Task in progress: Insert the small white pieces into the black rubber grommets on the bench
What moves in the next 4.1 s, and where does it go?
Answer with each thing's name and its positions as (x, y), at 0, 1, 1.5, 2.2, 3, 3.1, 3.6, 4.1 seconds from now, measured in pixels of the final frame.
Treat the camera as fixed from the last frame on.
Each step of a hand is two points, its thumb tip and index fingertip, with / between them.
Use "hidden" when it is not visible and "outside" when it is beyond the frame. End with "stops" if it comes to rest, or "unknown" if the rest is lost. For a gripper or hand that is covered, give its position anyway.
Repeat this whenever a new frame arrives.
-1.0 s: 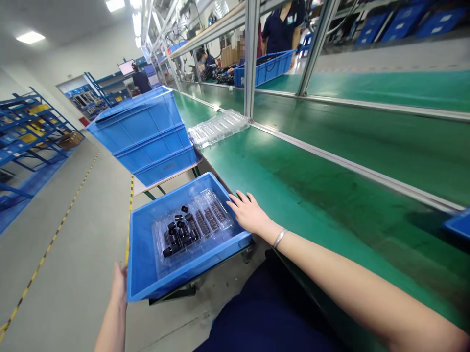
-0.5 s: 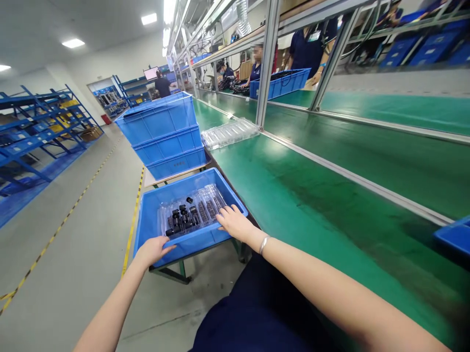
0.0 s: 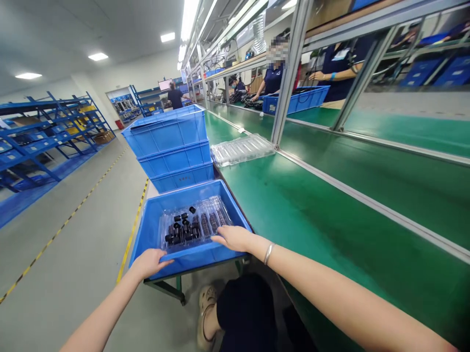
shallow blue bin with clear parts tray: (189, 228) (191, 209) stops
stack of beige cardboard sheets: hidden (157, 122) (162, 127) (157, 104) (220, 79) (234, 93) (250, 129) (240, 137)
right hand: (214, 238)/(221, 234) (164, 114)/(168, 112) (185, 116)/(189, 117) (174, 91)/(175, 97) (260, 75)/(260, 79) (281, 83)/(281, 91) (260, 130)/(264, 133) (254, 144)/(253, 145)

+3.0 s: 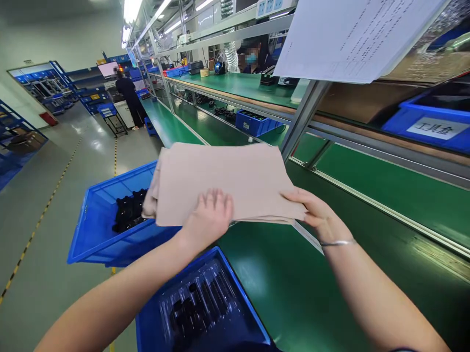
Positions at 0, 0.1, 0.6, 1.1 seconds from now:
stack of beige cardboard sheets: (224, 184) (242, 196) (255, 216) (238, 209)
left hand: (222, 211)/(230, 200) (242, 218)/(249, 207) (265, 238)/(267, 227) (222, 249)/(212, 231)
right hand: (281, 197)/(276, 190) (303, 206)/(298, 205) (268, 223)/(271, 222) (252, 212)/(251, 212)

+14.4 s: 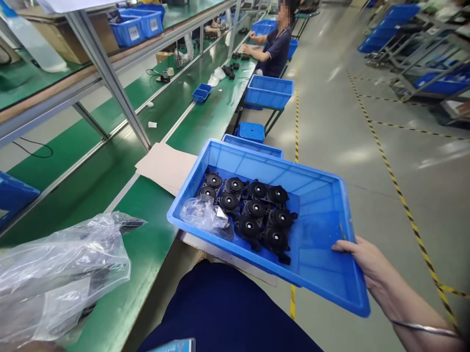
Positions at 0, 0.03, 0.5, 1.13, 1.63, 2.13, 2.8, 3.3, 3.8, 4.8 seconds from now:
clear parts bag with white label: hidden hidden hidden outside outside (348, 263) (349, 200) (276, 174) (264, 182) (274, 178)
clear bag of small black parts: hidden hidden hidden outside outside (465, 213) (402, 129) (313, 120) (279, 116) (269, 120)
right hand: (333, 242)/(334, 238) (332, 242)/(333, 237) (339, 227)/(362, 208) outside outside outside (403, 125)/(395, 125) (315, 110)/(310, 112) (280, 112)/(276, 115) (270, 103)/(268, 106)

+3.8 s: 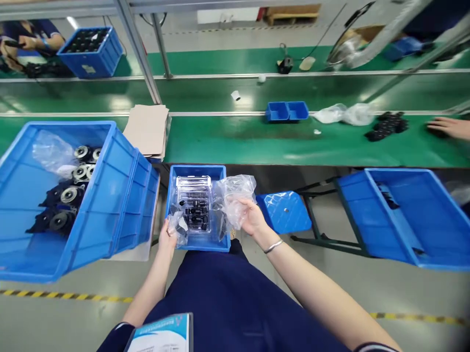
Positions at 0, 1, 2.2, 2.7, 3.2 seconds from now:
clear parts bag with white label: (177, 225) (188, 238) stops
clear bag of small black parts: (232, 202) (217, 189) (199, 187) (218, 172) (215, 173)
left hand: (169, 216)/(172, 214) (198, 206)/(203, 203) (212, 192)/(200, 189) unknown
right hand: (238, 201)/(232, 197) (227, 173)/(219, 173) (216, 211)/(210, 191) (243, 184)/(230, 186) (234, 170)/(223, 171)

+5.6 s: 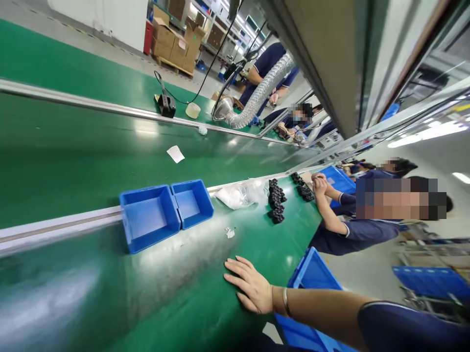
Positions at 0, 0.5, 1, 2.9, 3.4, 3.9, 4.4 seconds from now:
bunch of black rubber grommets: (293, 284) (293, 284) (293, 284) (275, 290) (304, 316) (278, 313) (278, 325)
right hand: (240, 294)/(223, 276) (247, 287)/(236, 277) (307, 287)/(303, 281) (299, 282)/(296, 271) (326, 309)/(323, 303) (323, 336)/(318, 331) outside

